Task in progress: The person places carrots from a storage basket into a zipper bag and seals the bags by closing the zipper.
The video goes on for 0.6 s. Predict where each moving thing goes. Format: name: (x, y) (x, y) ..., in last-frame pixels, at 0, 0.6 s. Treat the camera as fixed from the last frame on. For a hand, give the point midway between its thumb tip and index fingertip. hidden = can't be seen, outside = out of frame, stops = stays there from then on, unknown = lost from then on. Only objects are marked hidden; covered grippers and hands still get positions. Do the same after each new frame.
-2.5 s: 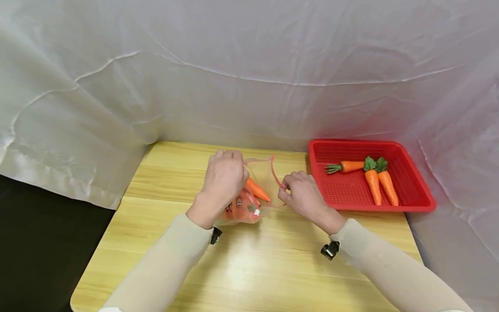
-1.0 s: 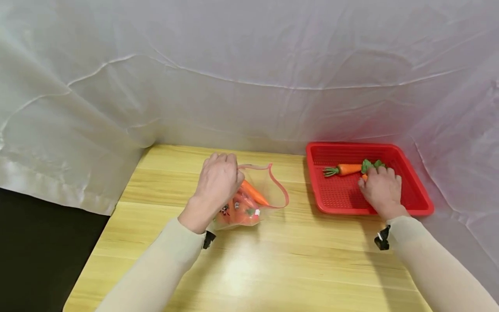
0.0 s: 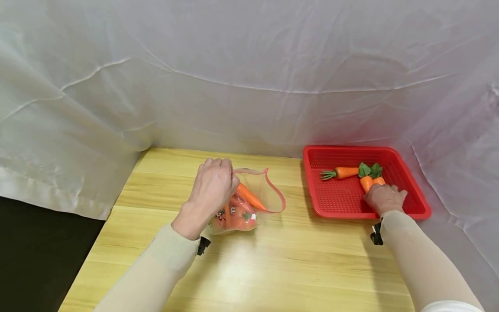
right hand: (372, 197) (379, 188)

